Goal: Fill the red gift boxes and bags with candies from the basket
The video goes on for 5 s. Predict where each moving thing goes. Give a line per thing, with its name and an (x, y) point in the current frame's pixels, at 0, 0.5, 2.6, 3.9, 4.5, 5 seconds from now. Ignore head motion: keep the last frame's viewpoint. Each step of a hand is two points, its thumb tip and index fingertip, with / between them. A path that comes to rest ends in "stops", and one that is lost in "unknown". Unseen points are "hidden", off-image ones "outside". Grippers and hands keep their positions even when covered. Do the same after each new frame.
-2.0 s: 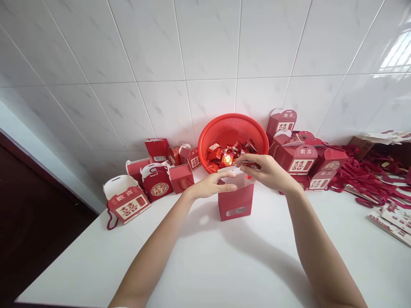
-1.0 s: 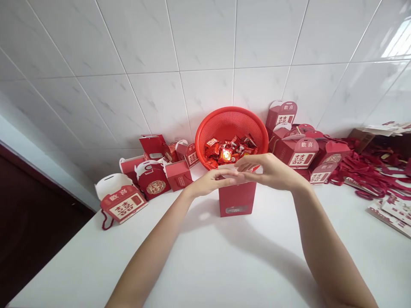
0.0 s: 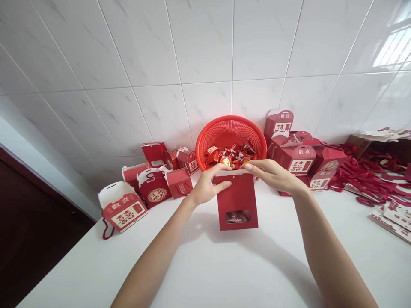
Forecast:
red gift bag with window: (237, 201) (238, 204) (364, 194) stops
small red gift box with cord handle: (179, 182) (179, 182) (187, 185) (244, 201) (240, 202) (250, 207)
left hand: (232, 182)/(232, 172) (236, 186)/(234, 189) (184, 177)/(183, 178) (232, 198)/(237, 203) (235, 206)/(236, 188) (240, 212)/(239, 190)
right hand: (245, 167)/(244, 177) (243, 182)/(247, 186) (268, 196)/(267, 175) (242, 209)/(248, 185) (254, 204)/(245, 199) (263, 192)/(257, 186)

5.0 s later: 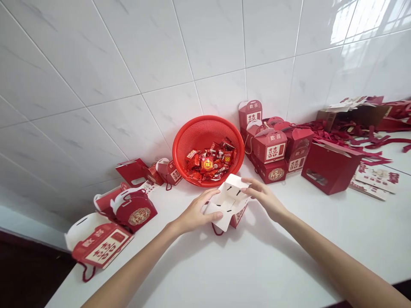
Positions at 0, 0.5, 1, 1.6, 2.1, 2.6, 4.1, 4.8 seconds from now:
bunch of red and white candy packets: hidden hidden hidden (223, 151) (256, 173) stops
left hand: (223, 213)/(221, 190) (213, 189)/(214, 180) (223, 176)/(220, 171) (218, 151)/(223, 150) (216, 154)/(219, 148) (210, 155)/(213, 155) (247, 161)/(249, 155) (214, 150)/(214, 146)
right hand: (242, 188)/(238, 181) (246, 179)/(241, 182) (250, 175)/(248, 177) (263, 165)/(254, 172) (257, 173)/(253, 173) (259, 171)/(254, 172) (257, 173)/(254, 170) (259, 171)/(258, 171)

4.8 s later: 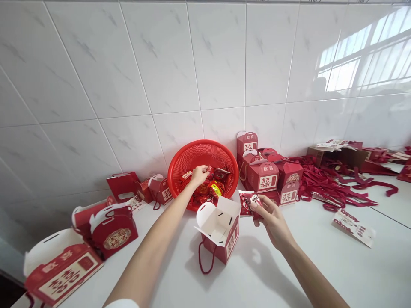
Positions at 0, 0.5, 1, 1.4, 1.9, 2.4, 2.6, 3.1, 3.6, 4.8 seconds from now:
bunch of red and white candy packets: (249, 204) (249, 205) (249, 204) (250, 203) (248, 204) (250, 204) (250, 204) (253, 200) (221, 210) (218, 236)
left hand: (211, 173)/(212, 169) (204, 172)/(205, 168) (196, 187)/(201, 190) (209, 178)/(214, 175) (207, 171)/(209, 172) (209, 175)/(210, 175) (211, 195)/(215, 194) (207, 215)/(213, 213) (207, 242)/(215, 202) unknown
right hand: (252, 202)/(251, 202) (251, 203)/(250, 202) (252, 203)/(250, 202) (252, 202)/(252, 202) (251, 203)/(250, 203) (252, 203)/(252, 202) (252, 203)/(253, 202) (254, 200)/(256, 198) (219, 203)/(223, 206) (231, 210)/(229, 202)

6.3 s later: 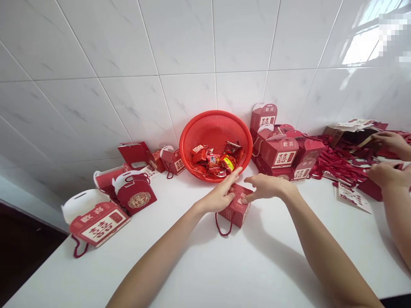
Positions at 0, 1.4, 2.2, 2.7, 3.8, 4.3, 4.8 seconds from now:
small red gift box with cord handle: (236, 205) (305, 181) (316, 183) stops
dark red box with round gold emblem: (136, 192) (136, 192) (136, 192) (132, 188) (195, 208) (154, 180) (151, 178)
red double-happiness box with cord handle: (107, 181) (107, 181) (107, 181) (107, 181) (107, 181) (107, 181) (115, 188)
left hand: (233, 196)/(242, 166) (230, 196)/(233, 193) (230, 198)/(236, 198) (173, 193)/(184, 190) (173, 204)/(182, 200) (140, 176)/(147, 177) (104, 178)/(109, 176)
right hand: (242, 203)/(244, 189) (298, 173)/(316, 168) (276, 180)/(279, 186) (271, 186)/(272, 190) (255, 201)/(254, 205) stops

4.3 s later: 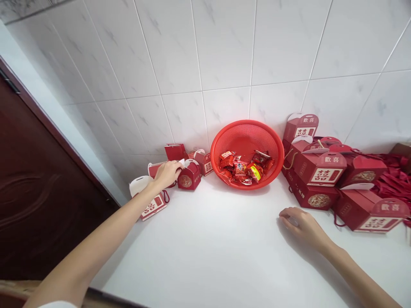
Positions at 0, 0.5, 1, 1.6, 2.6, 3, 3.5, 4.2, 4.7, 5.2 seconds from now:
red double-happiness box with cord handle: (155, 171) (163, 176) (195, 193) (256, 226) (257, 221) stops
bunch of red and yellow candy packets: hidden hidden hidden hidden (236, 162) (240, 158) (265, 188) (292, 197) (302, 198) (310, 193)
left hand: (179, 170)/(184, 172) (156, 167)/(159, 166) unknown
right hand: (281, 216)/(280, 221) (281, 217)/(280, 223) (281, 217)/(280, 222) (278, 212)/(272, 197) (289, 208)/(278, 193) (290, 204)/(285, 191) (291, 219)/(284, 195) (292, 217)/(292, 195) (306, 196)/(297, 192) (318, 192)/(309, 185)

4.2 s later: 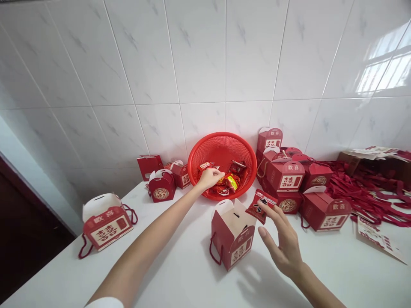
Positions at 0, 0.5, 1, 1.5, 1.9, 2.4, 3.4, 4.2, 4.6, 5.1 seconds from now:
bunch of red and yellow candy packets: (261, 205) (270, 205) (277, 200) (283, 202) (283, 202) (276, 207) (231, 214) (231, 234) hidden hidden
left hand: (225, 175)/(222, 177) (239, 177)/(239, 176) (234, 184)/(241, 184) (229, 182)/(231, 182) (229, 184)/(230, 181) (223, 198)/(230, 197) (205, 235)/(219, 216) (218, 231)/(223, 210) (226, 218)/(231, 203) (231, 214)/(235, 202)
right hand: (262, 225)/(259, 204) (273, 203)/(267, 200) (281, 198)/(276, 193) (286, 196)/(279, 197) (285, 195)/(280, 198) (279, 198)/(271, 200) (226, 205)/(230, 206) (245, 221)/(242, 206) (244, 225)/(239, 217) (242, 223)/(241, 215)

